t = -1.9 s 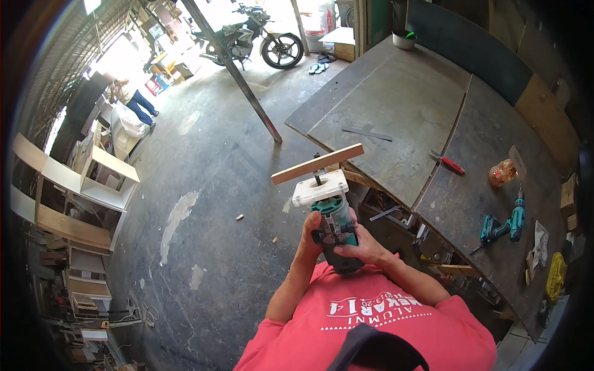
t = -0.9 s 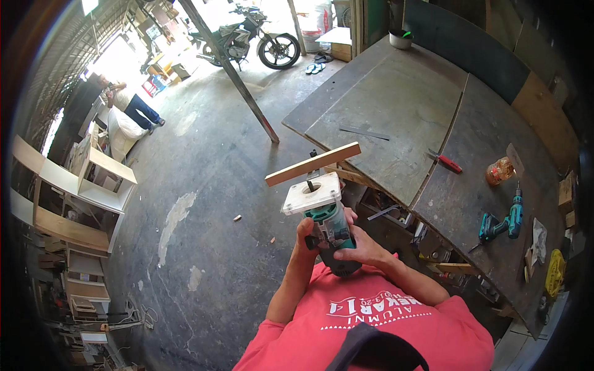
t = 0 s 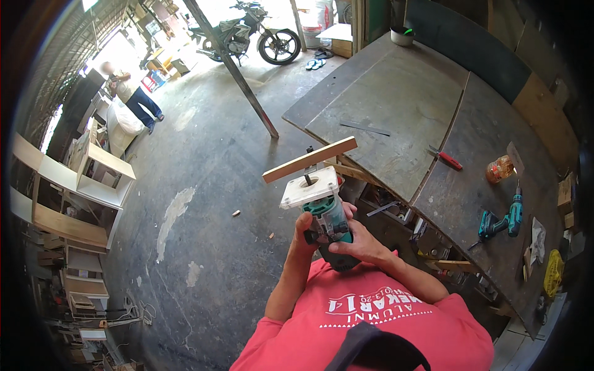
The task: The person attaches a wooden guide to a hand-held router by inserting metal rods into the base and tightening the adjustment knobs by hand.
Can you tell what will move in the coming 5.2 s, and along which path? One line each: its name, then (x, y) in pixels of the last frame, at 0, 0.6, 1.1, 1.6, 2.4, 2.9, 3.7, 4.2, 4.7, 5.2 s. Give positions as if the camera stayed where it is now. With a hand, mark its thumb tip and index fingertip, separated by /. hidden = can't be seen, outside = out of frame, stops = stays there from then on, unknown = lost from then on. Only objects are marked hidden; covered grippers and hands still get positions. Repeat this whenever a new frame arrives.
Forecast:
teal hand-held router: (325, 217) (323, 214) (326, 216) (328, 211) (339, 204) (337, 209) (340, 210) (339, 210) (338, 207) (312, 217)
wooden guide with metal bracket: (310, 160) (305, 160) (306, 161) (311, 158) (333, 155) (335, 155) (339, 155) (337, 155) (338, 153) (332, 152)
left hand: (302, 214)/(341, 193) (295, 208)/(336, 199) (302, 207)/(340, 194) (303, 205)/(341, 192) (324, 226)/(322, 213) (321, 233)/(320, 223) (328, 235)/(324, 226) (331, 232)/(323, 222) (327, 230)/(318, 216) (318, 236)/(329, 207)
right hand: (329, 248)/(322, 225) (327, 249)/(326, 219) (330, 248)/(329, 221) (332, 242)/(329, 221) (343, 223)/(335, 216) (338, 233)/(334, 216) (337, 236)/(336, 215) (339, 232)/(335, 216) (335, 232)/(336, 214) (335, 245)/(342, 209)

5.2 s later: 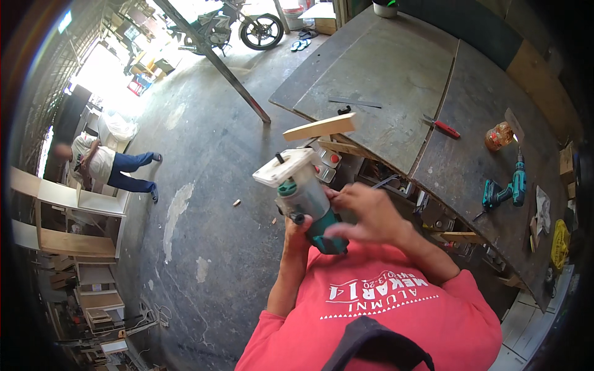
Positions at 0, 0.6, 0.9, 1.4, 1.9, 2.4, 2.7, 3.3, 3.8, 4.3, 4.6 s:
teal hand-held router: (304, 198) (304, 213) (313, 216) (317, 206) (322, 203) (319, 190) (328, 190) (328, 198) stops
wooden guide with metal bracket: (319, 128) (342, 160) (318, 175) (322, 160) (331, 153) (305, 143) (317, 143) (318, 149) (326, 140) (323, 143) (317, 144)
left hand: (312, 218)/(323, 186) (297, 237)/(324, 189) (305, 240)/(335, 201) (309, 227)/(338, 196) (317, 221)/(341, 194) (327, 204)/(320, 181) (309, 212)/(311, 196) (306, 208)/(315, 219) (317, 208)/(320, 218) (321, 219)/(315, 222) (304, 204)/(324, 184)
right hand: (331, 225)/(335, 187) (366, 155)/(354, 141) (349, 177)/(329, 161) (350, 164)/(331, 155) (355, 158)/(339, 148) (324, 211)/(331, 170) (334, 211)/(337, 175) (332, 222)/(337, 179) (334, 219)/(338, 182) (331, 230)/(337, 186) (327, 230)/(342, 174)

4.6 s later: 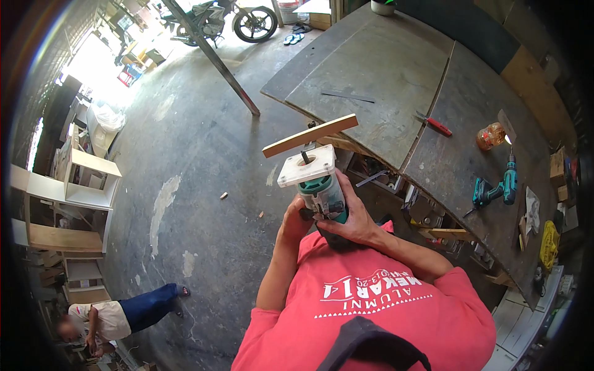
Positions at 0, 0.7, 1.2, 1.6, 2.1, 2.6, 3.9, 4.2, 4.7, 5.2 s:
teal hand-held router: (321, 193) (309, 187) (313, 190) (316, 185) (298, 192) (308, 207) (310, 206) (310, 204) (313, 181) (323, 142)
wooden guide with metal bracket: (310, 135) (293, 138) (297, 139) (309, 132) (331, 135) (356, 159) (322, 167) (323, 164) (314, 128) (297, 93)
left hand: (295, 197)/(315, 177) (284, 186)/(321, 172) (289, 191)/(325, 178) (306, 215)/(328, 184) (290, 216)/(317, 180) (289, 234)/(331, 199) (294, 232)/(335, 199) (293, 229)/(335, 196) (320, 213)/(333, 168) (352, 168)/(330, 141)
right hand: (319, 224)/(335, 166) (318, 234)/(339, 168) (318, 231)/(336, 168) (317, 230)/(342, 168) (368, 137)/(368, 119) (377, 162)/(364, 149) (345, 176)/(328, 160) (344, 172)/(326, 151) (376, 160)/(387, 126) (339, 190)/(356, 156)

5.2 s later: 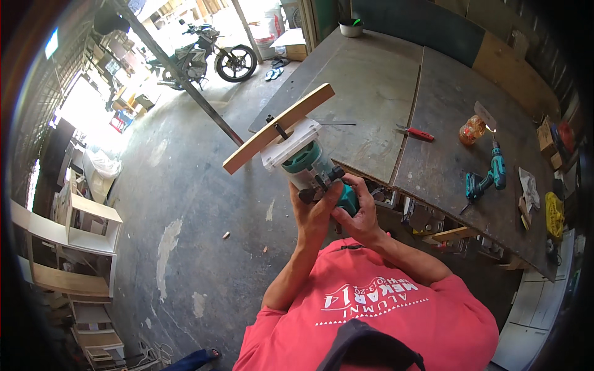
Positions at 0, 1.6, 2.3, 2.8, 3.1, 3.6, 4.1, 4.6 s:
teal hand-held router: (309, 169) (355, 142) (369, 117) (341, 117) (311, 121) (309, 120) (341, 159) (344, 157)
wooden guide with metal bracket: (279, 128) (311, 103) (356, 80) (327, 78) (302, 71) (285, 68) (289, 95) (309, 104)
left hand: (338, 188)/(315, 167) (358, 165)/(360, 128) (359, 129)/(361, 120) (325, 136)/(321, 126) (255, 81)/(262, 70) (233, 84)/(238, 66) (254, 67)/(268, 54) (273, 74)/(287, 67)
right hand: (330, 210)/(341, 177) (393, 139)/(349, 148) (390, 121)/(368, 132) (357, 126)/(346, 127) (316, 142)/(328, 121) (325, 141)/(319, 121) (332, 166)/(322, 154) (339, 173)/(329, 164)

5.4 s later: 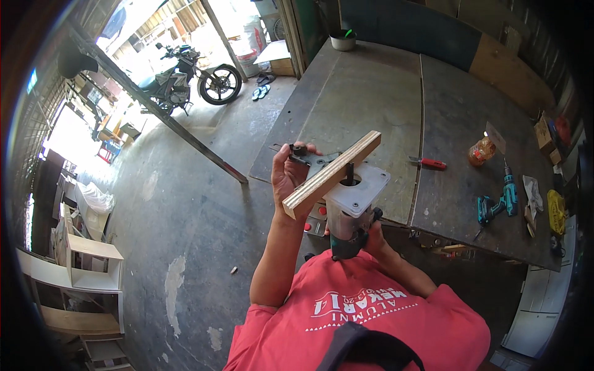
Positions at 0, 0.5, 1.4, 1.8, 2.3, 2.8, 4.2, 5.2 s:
teal hand-held router: (353, 206) (354, 206) (345, 207) (345, 205) (349, 200) (355, 191) (345, 205) (343, 200)
wooden guide with metal bracket: (332, 173) (336, 171) (324, 173) (326, 169) (333, 160) (353, 145) (341, 172) (339, 166)
left hand: (284, 147)/(301, 143) (280, 152)/(287, 142) (288, 145)/(292, 135) (286, 152)/(292, 139) (285, 162)/(286, 147) (334, 198)/(335, 216) (334, 236)/(332, 223) (335, 230)/(331, 220)
right hand: (378, 225)/(337, 203) (383, 222)/(337, 206) (373, 225)/(337, 201) (371, 225)/(336, 205) (371, 221)/(346, 193) (365, 209)/(361, 193) (347, 231)/(359, 194) (348, 226)/(357, 191)

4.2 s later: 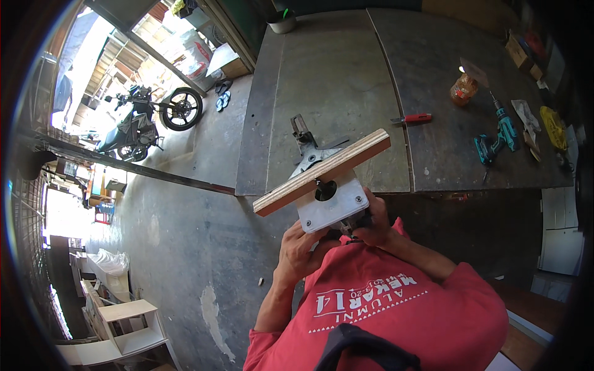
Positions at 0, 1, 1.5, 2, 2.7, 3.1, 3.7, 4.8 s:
left hand: (337, 240)/(330, 230) (336, 233)/(328, 225) (336, 233)/(330, 224) (339, 234)/(331, 221) (337, 233)/(331, 223) (327, 220)/(334, 226) (325, 218)/(335, 224) (293, 224)/(293, 210)

